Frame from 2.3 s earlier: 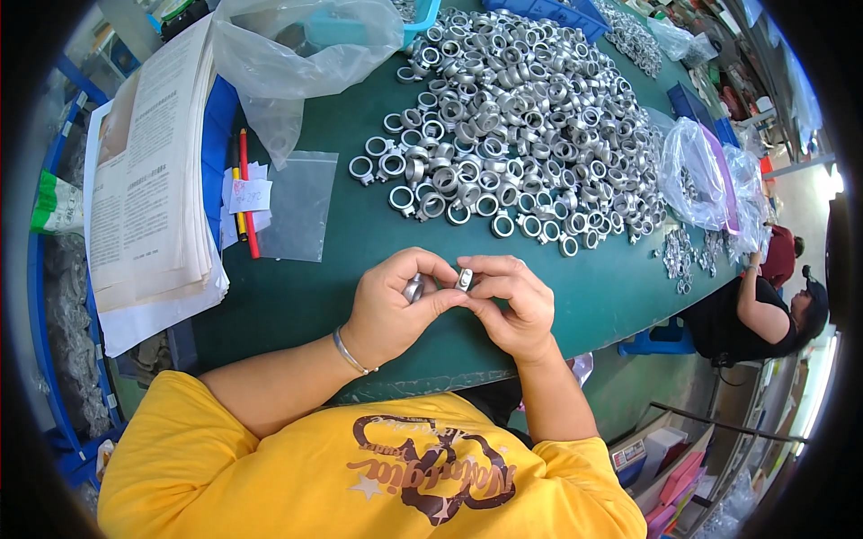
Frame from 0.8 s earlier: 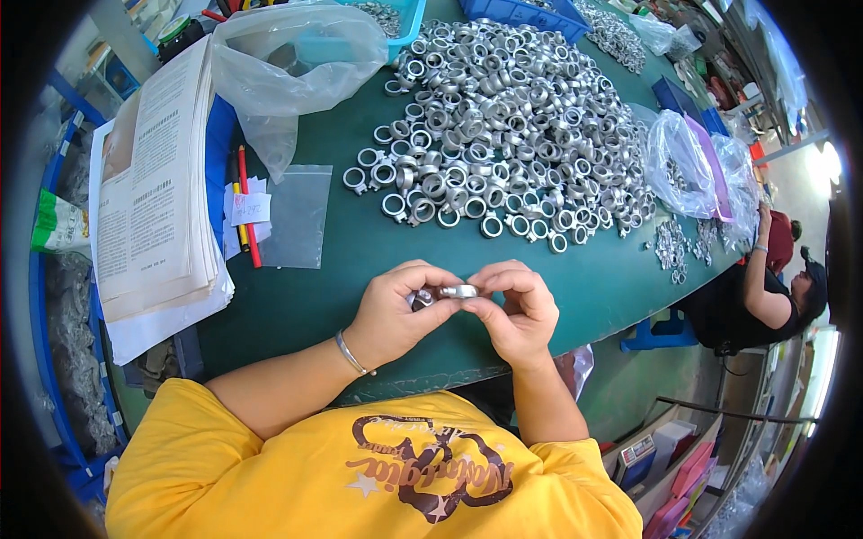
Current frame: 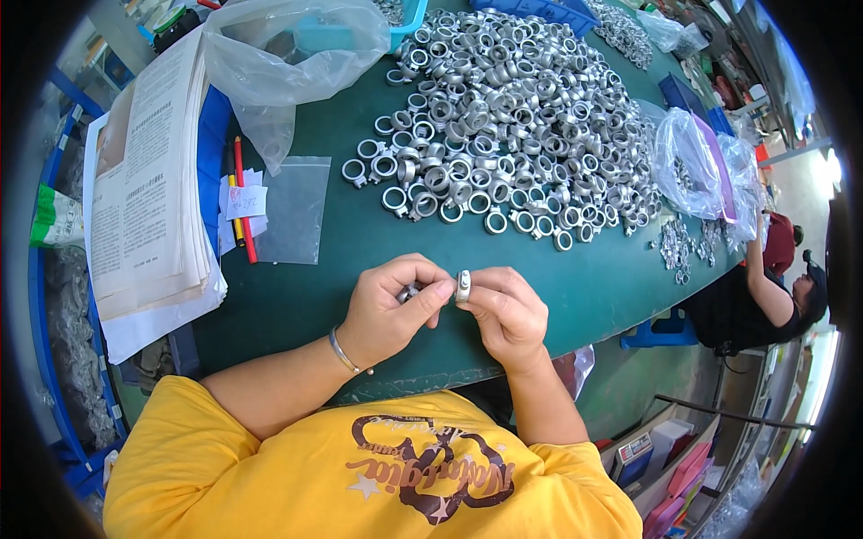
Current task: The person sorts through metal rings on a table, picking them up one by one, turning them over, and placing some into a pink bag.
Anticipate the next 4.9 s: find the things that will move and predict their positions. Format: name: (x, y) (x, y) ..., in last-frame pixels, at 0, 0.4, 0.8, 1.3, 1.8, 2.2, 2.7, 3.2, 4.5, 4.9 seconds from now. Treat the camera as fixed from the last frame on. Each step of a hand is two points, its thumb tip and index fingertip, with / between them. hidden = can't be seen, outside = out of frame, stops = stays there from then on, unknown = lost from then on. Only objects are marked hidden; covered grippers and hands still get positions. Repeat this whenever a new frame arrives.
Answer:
bunch of silver metal rings: (409, 294) (415, 303) (414, 300) (417, 306) (420, 291) (408, 278) (420, 292) (413, 291) (412, 280) (400, 273)
silver metal ring: (462, 286) (468, 286) (476, 286) (447, 297) hidden hidden hidden hidden hidden hidden
silver metal ring: (495, 221) (495, 221) (495, 221) (495, 221) (467, 241) (454, 264) (467, 275) (460, 276) hidden hidden
silver metal ring: hidden hidden hidden hidden hidden hidden hidden hidden (458, 228) (444, 256)
left hand: (449, 287)/(450, 293) (461, 310)/(455, 294) (458, 309)/(454, 292) (441, 274)/(457, 283) (439, 268)/(441, 267) (448, 277)/(450, 273) (453, 296)/(455, 286) (451, 293)/(451, 287) (437, 259)/(444, 263) (438, 267)/(441, 271)
right hand: (463, 300)/(467, 292) (488, 284)/(487, 275) (484, 297)/(489, 270) (465, 307)/(477, 302) (472, 259)/(476, 254) (461, 282)/(465, 274) (464, 294)/(460, 257) (461, 296)/(456, 259) (463, 236)/(471, 224) (451, 267)/(457, 260)

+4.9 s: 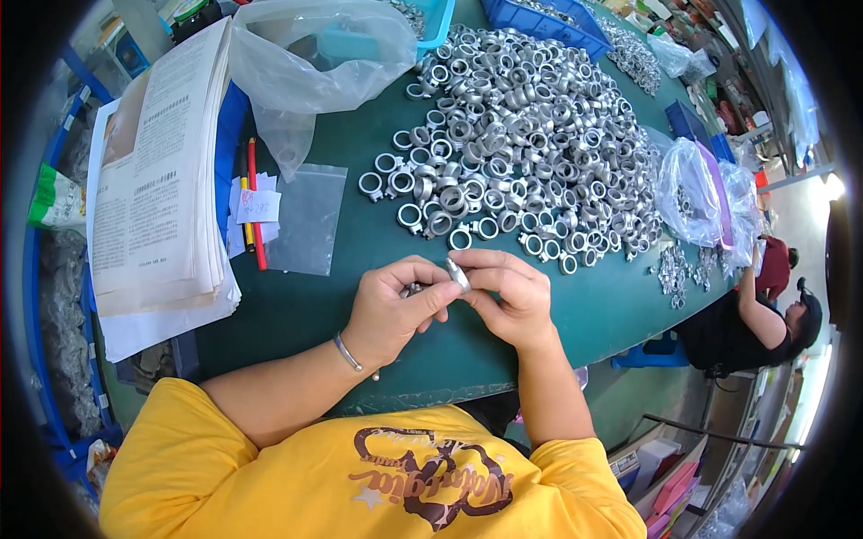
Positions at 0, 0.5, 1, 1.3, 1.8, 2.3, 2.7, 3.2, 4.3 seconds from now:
bunch of silver metal rings: (413, 290) (411, 290) (420, 296) (426, 306) (416, 295) (417, 310) (419, 315) (411, 312) (413, 310)
silver metal ring: (457, 275) (458, 275) (461, 278) (467, 287) (471, 279) (437, 284) hidden hidden hidden
left hand: (451, 286)/(453, 290) (450, 286)/(454, 293) (456, 299)/(454, 294) (457, 305)/(455, 297) (453, 291)/(456, 291) (429, 287)/(440, 276) (436, 279)/(440, 278) stops
right hand: (462, 285)/(470, 280) (469, 295)/(464, 256) (474, 275)/(470, 241) (485, 269)/(457, 265) (475, 300)/(489, 264) (463, 255)/(469, 245) (461, 260)/(471, 253) (464, 252)/(474, 246) (514, 102)/(510, 95)

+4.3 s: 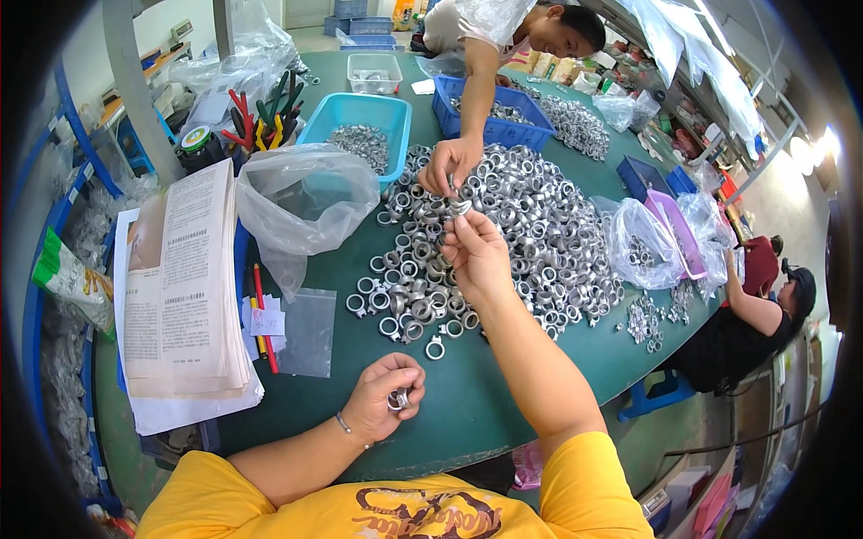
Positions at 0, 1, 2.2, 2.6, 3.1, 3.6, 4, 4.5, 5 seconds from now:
silver metal ring: (434, 349) (434, 349) (434, 349) (433, 349) (429, 367) (431, 369) (433, 374) (421, 374) hidden
silver metal ring: (460, 208) (454, 253) (507, 306) hidden hidden hidden hidden hidden hidden
right hand: (460, 219)/(457, 213) (465, 258)/(459, 253) (513, 303)/(511, 295) (451, 342)/(458, 338) (438, 361)/(431, 359) (452, 346)/(435, 343) (445, 364)/(437, 356) (441, 382)/(443, 368) (450, 345)/(454, 340)

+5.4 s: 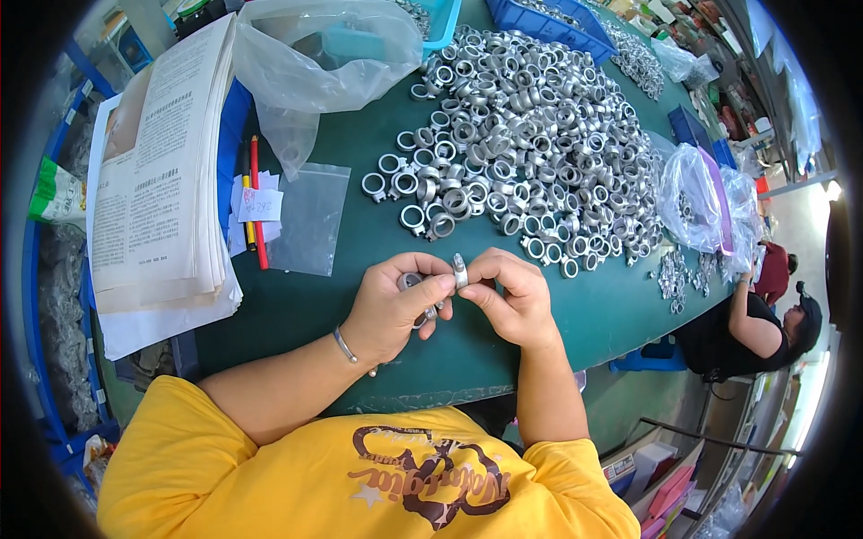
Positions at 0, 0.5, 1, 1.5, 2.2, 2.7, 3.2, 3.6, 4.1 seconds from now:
bunch of silver metal rings: (418, 296) (416, 288) (426, 296) (427, 310) (431, 297) (426, 291) (430, 302) (427, 323) (428, 311)
silver metal ring: (460, 271) (461, 273) (467, 277) (449, 292) hidden hidden hidden hidden hidden
silver metal ring: hidden hidden hidden hidden (467, 267) (471, 278) (471, 291) (467, 291) hidden
left hand: (447, 277)/(451, 275) (452, 290)/(455, 281) (459, 298)/(454, 282) (441, 266)/(455, 271) (453, 275)/(457, 274) (459, 298)/(460, 293) (462, 299)/(458, 289) (444, 281)/(469, 281) (440, 267)/(451, 271)
right hand: (464, 289)/(468, 282) (466, 289)/(470, 282) (489, 262)/(478, 238) (469, 270)/(473, 257) (468, 284)/(479, 266) (476, 290)/(478, 279) (478, 286)/(466, 266) (483, 304)/(485, 274) (467, 204)/(480, 194)

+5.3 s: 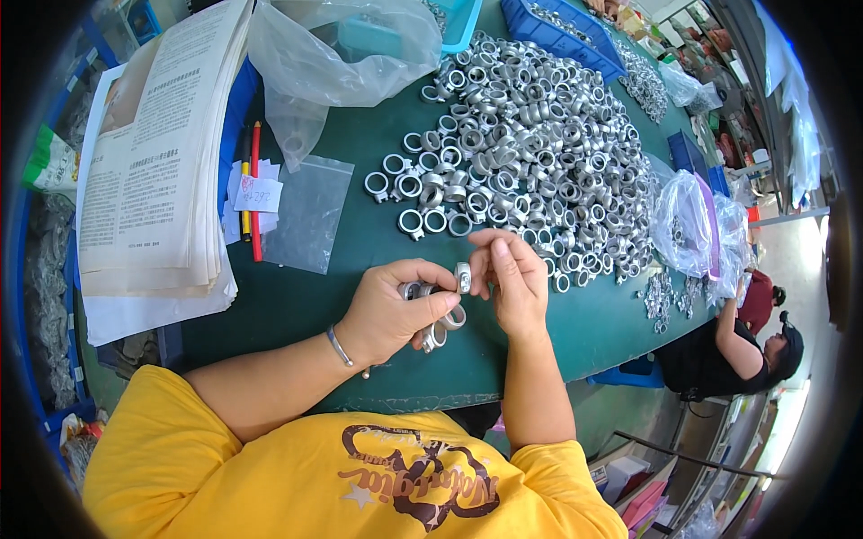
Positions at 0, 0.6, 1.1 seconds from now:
bunch of silver metal rings: (431, 315) (430, 310) (409, 287)
silver metal ring: (462, 278) (459, 279) (451, 290)
left hand: (452, 296)/(455, 289) (451, 291)/(443, 281) (427, 276)/(416, 266)
right hand: (494, 246)/(473, 240) (470, 287)/(467, 258) (472, 274)/(460, 247)

